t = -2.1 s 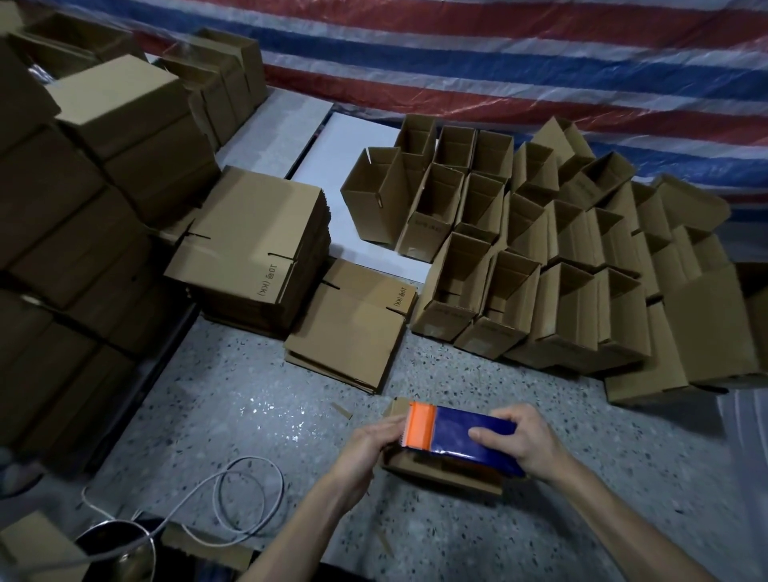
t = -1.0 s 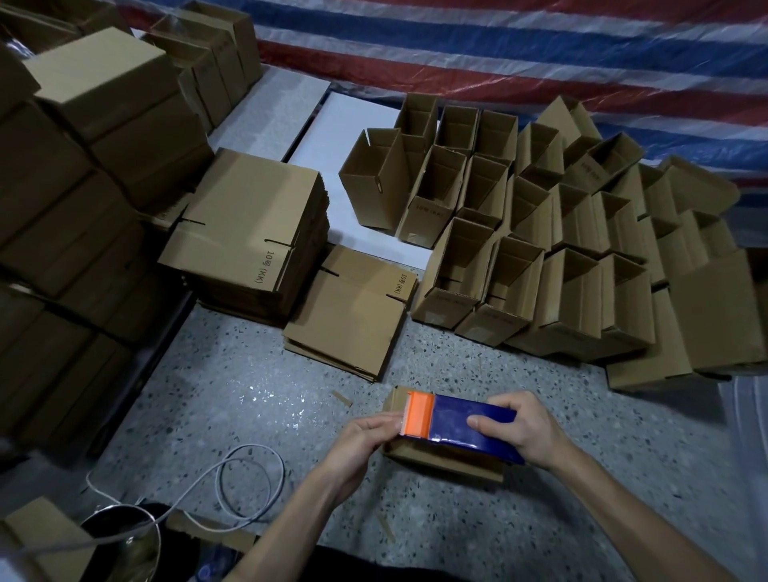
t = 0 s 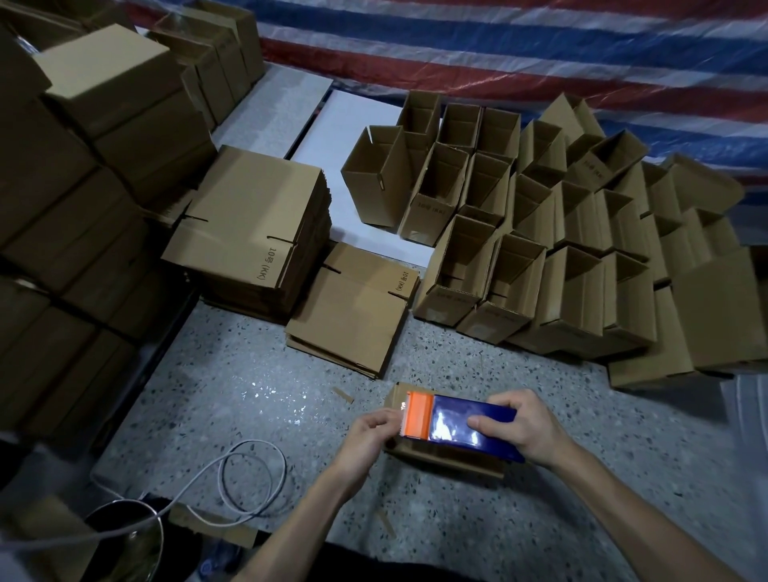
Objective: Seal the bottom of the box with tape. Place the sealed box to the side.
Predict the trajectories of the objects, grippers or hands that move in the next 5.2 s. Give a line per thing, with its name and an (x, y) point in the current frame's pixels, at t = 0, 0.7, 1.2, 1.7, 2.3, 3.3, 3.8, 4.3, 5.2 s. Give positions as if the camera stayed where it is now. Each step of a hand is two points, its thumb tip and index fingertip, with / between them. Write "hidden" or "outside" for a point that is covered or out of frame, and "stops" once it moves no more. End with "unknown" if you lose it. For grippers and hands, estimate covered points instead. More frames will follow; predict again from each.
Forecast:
blue and orange tape dispenser: (461, 426) (472, 431) (467, 427) (478, 429) (619, 465) (541, 479) stops
small brown cardboard box: (442, 450) (442, 444) (448, 442) (457, 443) (457, 438) (455, 439) (446, 435) (455, 425) (653, 256)
left hand: (408, 419)/(416, 432) (357, 426)/(360, 428) (387, 425)/(382, 436) (406, 413)/(394, 419) (405, 414)/(394, 420) (407, 415)/(393, 421) (406, 418)/(392, 427) (425, 377)/(421, 415) (626, 318)/(641, 264)
right hand: (469, 419)/(484, 433) (465, 417)/(493, 435) (453, 414)/(483, 429) (466, 419)/(494, 431) (615, 459)/(629, 470) (528, 456)/(548, 443) unknown

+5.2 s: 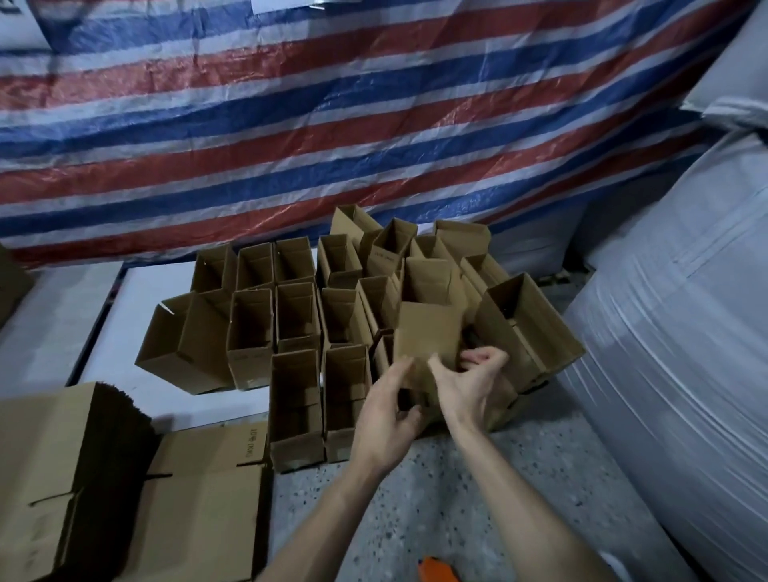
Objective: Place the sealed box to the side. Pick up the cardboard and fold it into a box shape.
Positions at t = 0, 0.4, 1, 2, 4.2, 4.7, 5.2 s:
small brown cardboard box: (428, 330) (333, 320) stops
small brown cardboard box: (199, 504) (199, 504) (203, 502) (221, 492) hidden outside outside
left hand: (421, 406)/(410, 352) (373, 410)/(373, 396) (231, 513)/(198, 510) (160, 563)/(123, 558) unknown
right hand: (424, 355)/(469, 352) (422, 388)/(446, 383) (355, 411)/(361, 421) (255, 533)/(274, 524) unknown

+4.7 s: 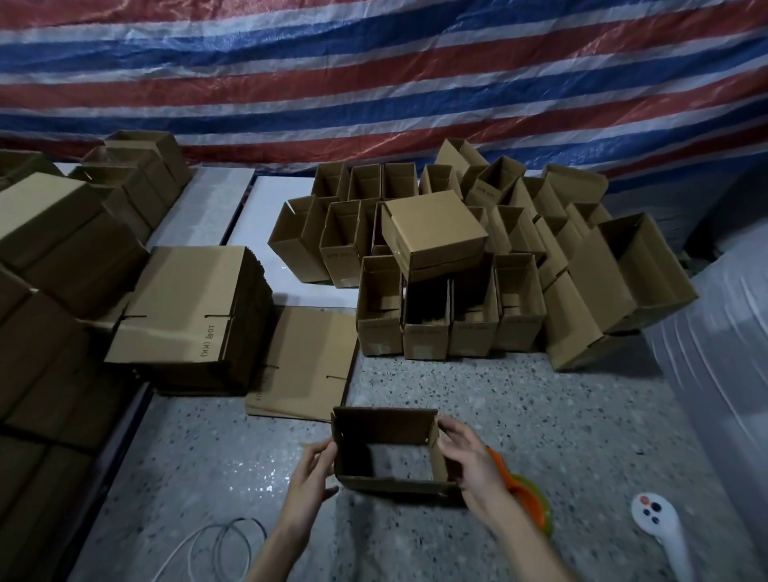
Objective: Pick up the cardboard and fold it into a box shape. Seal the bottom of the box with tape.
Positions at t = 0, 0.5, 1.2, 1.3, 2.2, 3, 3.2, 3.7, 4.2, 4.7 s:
blue and orange tape dispenser: (523, 496) (523, 496) (523, 496) (523, 496) (523, 496) (523, 496) (523, 496) (511, 500) (503, 465) (421, 435)
small brown cardboard box: (391, 451) (388, 453) (388, 456) (388, 456) (389, 456) (392, 462) (390, 461) (389, 460) (388, 459) (388, 469)
left hand: (334, 442)/(342, 446) (332, 441)/(335, 454) (359, 452)/(332, 448) (361, 456)/(334, 450) (360, 467)/(350, 450) (362, 465)/(348, 412) (360, 468)/(352, 437) (366, 485)/(350, 438) (370, 492)/(349, 439) (366, 491)/(356, 447)
right hand: (434, 451)/(436, 428) (409, 453)/(432, 446) (408, 453)/(428, 449) (411, 454)/(427, 447) (410, 468)/(417, 441) (409, 467)/(416, 413) (415, 470)/(415, 444) (484, 460)/(487, 463) (480, 479)/(491, 475) (390, 421)/(414, 439)

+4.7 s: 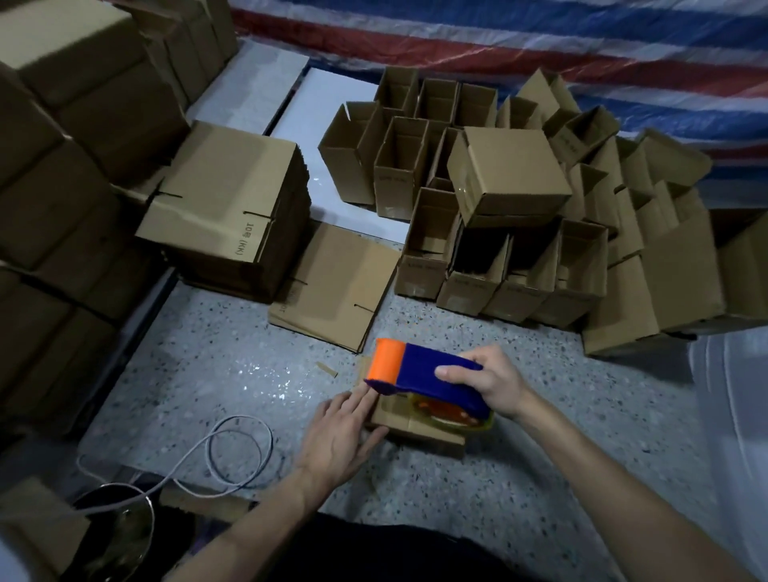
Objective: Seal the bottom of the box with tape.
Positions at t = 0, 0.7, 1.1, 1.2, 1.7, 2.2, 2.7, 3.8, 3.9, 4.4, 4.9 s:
blue and orange tape dispenser: (430, 382) (405, 387) (403, 382) (405, 389) (426, 404) (444, 409) (442, 412) (438, 407) (440, 406) (478, 408) (508, 417)
small brown cardboard box: (414, 410) (400, 411) (399, 412) (405, 416) (419, 427) (423, 425) (423, 425) (429, 427) (430, 426) (443, 425) (448, 425)
left hand: (386, 425)/(382, 381) (371, 389)/(379, 387) (351, 390)/(358, 387) (353, 398)/(362, 393) (356, 422)/(363, 418) (342, 428)/(350, 422) (328, 408)/(329, 412) (390, 411)/(380, 413) (392, 411)/(379, 412) (393, 412)/(383, 414) (419, 409)/(388, 408)
right hand: (438, 369)/(454, 390) (416, 376)/(439, 398) (408, 377)/(435, 395) (411, 382)/(441, 400) (430, 403)/(464, 416) (442, 407)/(475, 418) (440, 410)/(471, 422) (434, 407)/(465, 419) (436, 407)/(469, 419) (475, 405)/(498, 417) (498, 421)/(530, 430)

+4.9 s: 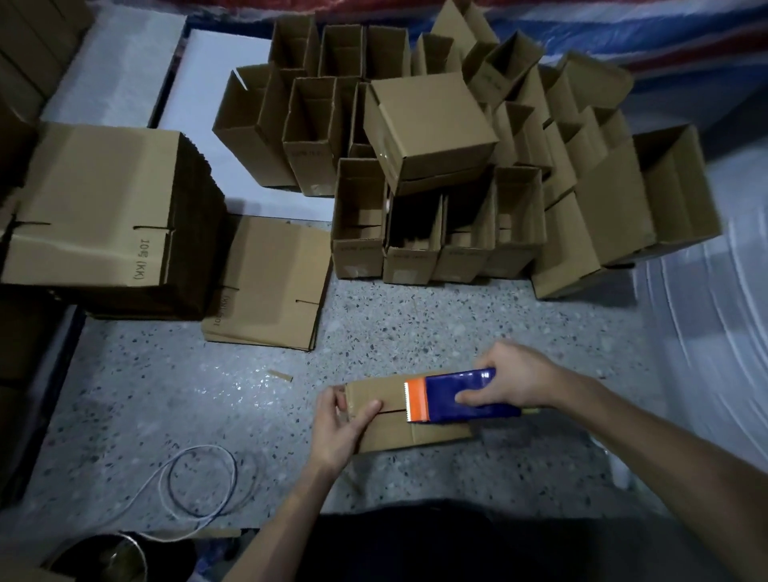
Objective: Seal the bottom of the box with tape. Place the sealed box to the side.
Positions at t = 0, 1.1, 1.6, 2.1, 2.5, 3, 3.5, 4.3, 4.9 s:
blue and orange tape dispenser: (463, 397) (483, 398) (512, 416) (511, 407) stops
small brown cardboard box: (408, 414) (411, 415) (414, 413) (407, 411) (409, 398) (435, 266) (582, 172) (552, 172) (575, 176)
left hand: (378, 402)/(346, 407) (379, 405)/(353, 402) (391, 411)/(361, 406) (388, 408)/(365, 405) (356, 356)/(372, 408) (437, 264)/(380, 259) (544, 216)/(552, 153) (500, 216)/(494, 194) (298, 305)/(273, 304)
right hand: (455, 399)/(489, 400) (478, 392)/(505, 392) (502, 392)/(505, 395) (439, 360)/(437, 369) (439, 353)/(444, 376) (497, 279)/(507, 252) (535, 200)/(623, 190) (524, 220)/(593, 195) (506, 262)/(565, 239)

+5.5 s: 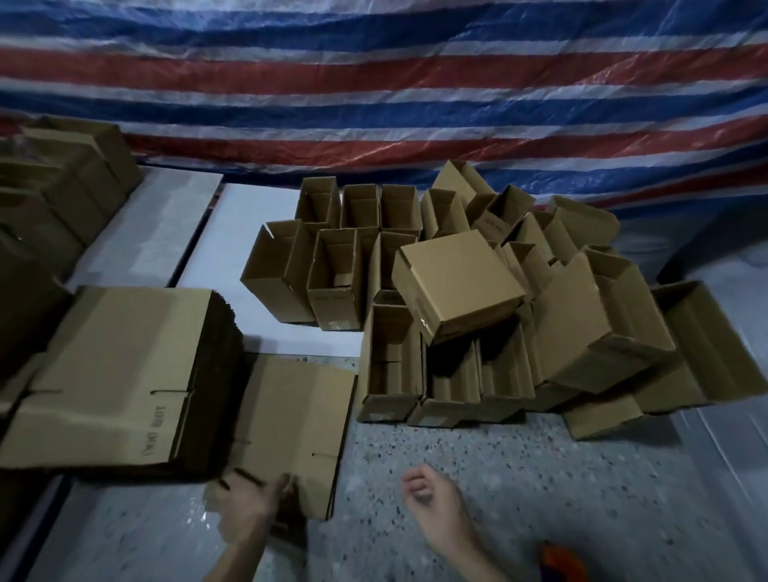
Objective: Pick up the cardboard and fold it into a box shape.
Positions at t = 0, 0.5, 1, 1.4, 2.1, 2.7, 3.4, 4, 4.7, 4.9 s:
small brown cardboard box: (288, 434) (291, 434) (282, 443) (296, 480) (434, 539) (415, 532) (417, 536) (433, 544) stops
left hand: (288, 476)/(229, 481) (271, 478)/(241, 479) (317, 471)/(285, 482) (308, 552)/(306, 539) (398, 551)/(383, 543) (405, 538)/(364, 522) (377, 510)/(360, 529) (370, 538)/(374, 559) (372, 565)/(376, 559) (373, 569)/(374, 560)
right hand: (406, 493)/(405, 489) (322, 491)/(333, 470) (312, 496)/(304, 483) outside/(289, 554) (477, 551)/(503, 547) (457, 542)/(488, 531) (463, 569)/(478, 498) outside/(496, 508) (473, 554)/(473, 536) (473, 555)/(473, 536)

